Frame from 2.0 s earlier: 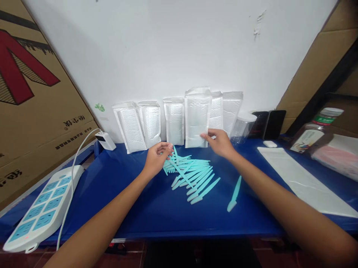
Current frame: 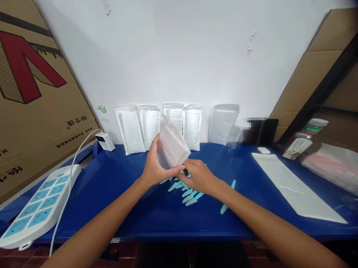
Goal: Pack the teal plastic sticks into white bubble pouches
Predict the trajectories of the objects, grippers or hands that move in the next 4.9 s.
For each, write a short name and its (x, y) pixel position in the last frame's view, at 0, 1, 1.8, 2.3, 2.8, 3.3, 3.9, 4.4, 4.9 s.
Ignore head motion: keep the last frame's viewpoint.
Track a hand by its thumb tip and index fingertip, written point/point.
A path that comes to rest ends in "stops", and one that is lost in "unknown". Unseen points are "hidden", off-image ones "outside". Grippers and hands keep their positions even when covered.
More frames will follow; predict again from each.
white bubble pouch: (173, 144) (177, 155) (165, 152) (163, 152) (162, 151) (162, 152) (165, 154) (169, 161) (166, 147)
white bubble pouch: (223, 124) (223, 124) (232, 162) (228, 162) stops
teal plastic stick: (228, 197) (228, 197) (228, 197) (214, 210) hidden hidden hidden hidden hidden
bunch of teal plastic sticks: (193, 197) (193, 197) (193, 197) (193, 197) (194, 196) (187, 190) (191, 154) (190, 162) (182, 141)
left hand: (182, 167)/(163, 133) (174, 165)/(176, 142) (165, 160)/(166, 144) (163, 160)/(165, 144) (162, 159)/(164, 143) (162, 159)/(164, 144) (164, 163)/(168, 147) (170, 171)/(176, 153) (170, 156)/(166, 141)
right hand: (176, 172)/(181, 173) (189, 159)/(185, 151) (222, 165)/(220, 160) (219, 204)/(220, 204) (200, 196)/(195, 185) (204, 192)/(199, 195) (207, 161)/(199, 155) (187, 167)/(195, 160) (205, 146)/(200, 139)

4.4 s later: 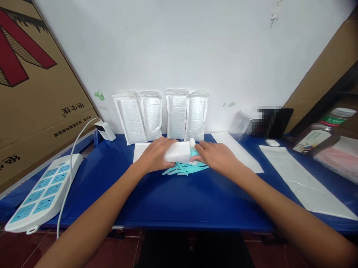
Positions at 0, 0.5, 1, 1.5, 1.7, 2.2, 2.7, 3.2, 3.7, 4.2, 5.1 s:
white bubble pouch: (172, 152) (169, 137) (160, 133) (165, 139) (165, 138) (165, 141) (172, 151) (171, 151) (172, 151) (178, 156) (180, 157)
bunch of teal plastic sticks: (195, 154) (187, 130) hidden hidden hidden hidden hidden hidden hidden hidden hidden
bunch of teal plastic sticks: (187, 169) (187, 169) (187, 163) (183, 160) (187, 157) (205, 140) (200, 150) (201, 150) (202, 154) (205, 157) (207, 153)
left hand: (173, 162)/(179, 143) (173, 147)/(168, 131) (169, 141)/(160, 127) (172, 147)/(165, 133) (171, 147)/(165, 133) (166, 151)/(164, 133) (171, 160)/(176, 143) (172, 160)/(175, 143) (172, 161)/(176, 144) (176, 166)/(182, 149) (180, 168)/(184, 151)
right hand: (191, 159)/(199, 151) (212, 137)/(206, 129) (187, 174)/(188, 153) (186, 168)/(190, 161) (195, 163)/(197, 160) (214, 146)/(218, 152) (207, 154)/(210, 157) (208, 149)/(214, 158) (208, 151)/(216, 161) (206, 147)/(213, 156) (211, 138)/(217, 150)

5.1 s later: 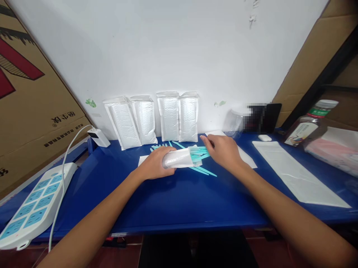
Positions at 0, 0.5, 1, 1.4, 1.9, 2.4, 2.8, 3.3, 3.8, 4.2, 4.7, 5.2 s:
white bubble pouch: (174, 159) (174, 155) (177, 157) (163, 139) (151, 134) (164, 142) (169, 151) (171, 152) (177, 155) (178, 148) (173, 141) (177, 142)
bunch of teal plastic sticks: (199, 153) (196, 153) (196, 157) (181, 124) hidden hidden hidden hidden hidden hidden hidden hidden
few teal plastic sticks: (203, 171) (203, 171) (203, 171) (203, 171) (195, 168) (186, 167) (208, 144) (210, 135) (200, 151) (195, 145) hidden hidden
left hand: (174, 170)/(178, 153) (175, 164)/(175, 150) (176, 167)/(179, 151) (166, 147)/(161, 136) (162, 143)/(149, 130) (163, 156)/(163, 135) (166, 166)/(172, 145) (166, 167)/(173, 145) (169, 170)/(178, 148) (170, 163)/(174, 142) (174, 154)/(163, 133) (178, 152)/(177, 150)
right hand: (202, 138)/(210, 149) (206, 142)/(212, 150) (195, 145)/(197, 151) (217, 131)/(211, 135) (195, 166)/(200, 161) (196, 169)/(202, 171) (218, 144)/(226, 151) (216, 135)/(221, 143) (198, 152)/(197, 151) (202, 140)/(197, 138) (176, 177)/(178, 161) (184, 158)/(179, 146)

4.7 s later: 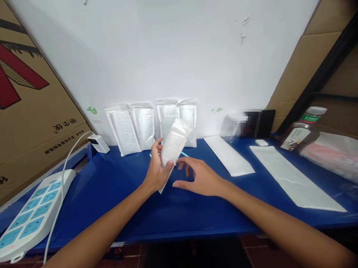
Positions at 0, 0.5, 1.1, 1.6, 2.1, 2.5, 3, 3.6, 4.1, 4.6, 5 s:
white bubble pouch: (173, 149) (176, 150) (228, 102) (202, 118) stops
white bubble pouch: (229, 156) (229, 156) (229, 156) (229, 156) (231, 149) (232, 142) (139, 190) (140, 174) (140, 161) (146, 159) (155, 154)
left hand: (174, 160)/(162, 140) (177, 158)/(176, 156) (174, 157)/(174, 158) (173, 159)/(173, 161) (174, 161)/(174, 162) (179, 165)/(178, 160) (168, 160)/(187, 158) (142, 142)/(169, 145) (169, 159)/(140, 128) (167, 165)/(167, 142) (165, 165)/(165, 143)
right hand: (175, 183)/(177, 167) (183, 164)/(178, 152) (215, 127)/(216, 123) (209, 132)/(215, 131) unknown

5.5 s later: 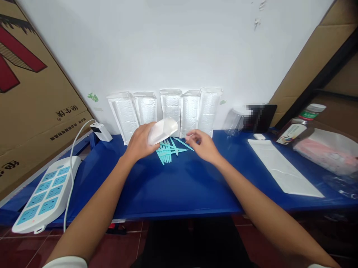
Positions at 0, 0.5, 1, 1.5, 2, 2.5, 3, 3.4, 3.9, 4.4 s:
white bubble pouch: (158, 132) (150, 126) (151, 126) (152, 126) (154, 127) stops
left hand: (159, 144)/(159, 125) (152, 136)/(145, 117) (152, 137)/(146, 118) (153, 137)/(147, 119) (154, 137)/(148, 120) stops
right hand: (184, 139)/(186, 139) (163, 151)/(166, 144) (170, 153)/(172, 151) (174, 146)/(174, 146) (193, 143)/(195, 146) (183, 145)/(188, 145) (200, 139)/(201, 145) (207, 146)/(206, 149) (203, 150)/(198, 149) (195, 161)/(201, 163)

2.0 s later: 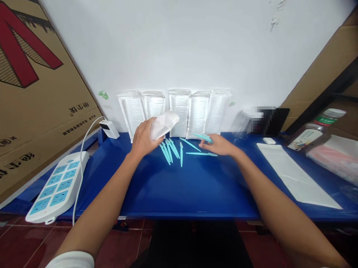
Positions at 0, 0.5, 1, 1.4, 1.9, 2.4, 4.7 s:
right hand: (200, 144)/(202, 147) (189, 145)/(194, 145) (208, 140)/(209, 147) (214, 147)/(213, 150) (210, 152)/(205, 150) (202, 162)/(209, 165) unknown

